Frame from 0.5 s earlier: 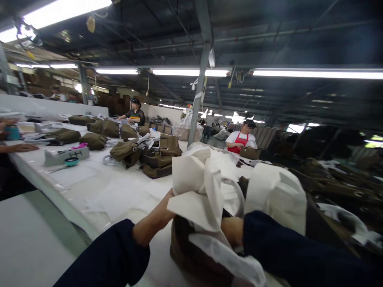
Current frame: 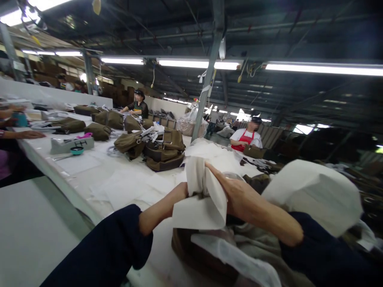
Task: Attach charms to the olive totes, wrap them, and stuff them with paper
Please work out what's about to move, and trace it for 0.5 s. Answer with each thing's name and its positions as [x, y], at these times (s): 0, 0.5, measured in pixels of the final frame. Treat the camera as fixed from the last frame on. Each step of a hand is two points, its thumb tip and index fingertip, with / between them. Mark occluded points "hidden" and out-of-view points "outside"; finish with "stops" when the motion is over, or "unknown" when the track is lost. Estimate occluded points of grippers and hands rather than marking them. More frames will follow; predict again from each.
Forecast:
large sheet of off-white stuffing paper: [224, 211] [235, 242]
right hand: [217, 205]/[209, 166] [227, 205]/[200, 203]

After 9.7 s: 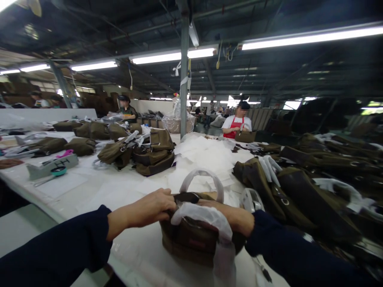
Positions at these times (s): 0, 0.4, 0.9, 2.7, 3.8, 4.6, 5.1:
olive tote bag with white-wrapped handles: [199, 236] [194, 244] [203, 237] [201, 248] [194, 238] [193, 244] [195, 246]
left hand: [173, 218]/[171, 220] [180, 217]/[184, 220] [190, 218]/[193, 220] [197, 220]/[186, 225] [160, 193]/[165, 197] [180, 217]/[177, 203] [175, 214]/[174, 203]
right hand: [198, 223]/[193, 223] [190, 226]/[190, 233] [241, 206]/[240, 201] [250, 226]/[262, 242] [212, 283]/[211, 280] unknown

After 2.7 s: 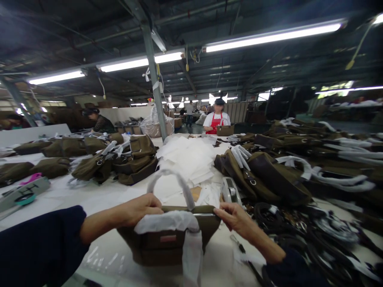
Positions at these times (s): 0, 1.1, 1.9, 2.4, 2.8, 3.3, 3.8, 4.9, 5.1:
olive tote bag with white-wrapped handles: [171, 238] [165, 231] [168, 237] [171, 239] [159, 240] [170, 233] [150, 238] [153, 225] [155, 222]
left hand: [165, 213]/[154, 221] [131, 197]/[139, 201] [154, 215]/[154, 204] [150, 214]/[151, 204] [158, 180]/[162, 174] [161, 189]/[167, 177] [169, 184]/[177, 171] [151, 188]/[154, 190] [146, 188]/[149, 193]
right hand: [214, 209]/[224, 220] [178, 264]/[180, 262] unknown

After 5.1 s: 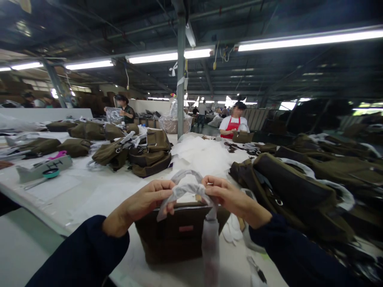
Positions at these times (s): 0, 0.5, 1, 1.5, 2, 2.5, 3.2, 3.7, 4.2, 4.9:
olive tote bag with white-wrapped handles: [181, 231] [181, 229] [182, 231] [181, 230] [181, 234] [175, 239] [164, 235] [162, 242] [153, 250] [153, 249]
white serrated tie strip: hidden hidden hidden hidden hidden hidden [220, 220] [181, 238] [167, 229] [183, 213]
left hand: [174, 191]/[177, 196] [169, 187]/[167, 188] [176, 187]/[177, 194] [191, 183]/[194, 195] [188, 174]/[192, 196] [179, 180]/[179, 194] [176, 175]/[178, 188] [180, 179]/[180, 192] [180, 181]/[176, 195] [184, 202]/[182, 201]
right hand: [204, 188]/[204, 191] [206, 182]/[207, 183] [211, 188]/[216, 193] [196, 197]/[192, 181] [197, 185]/[194, 187] [200, 186]/[197, 180] [225, 221]/[224, 226] [195, 218]/[197, 219] [179, 213]/[183, 216] [169, 214]/[168, 217]

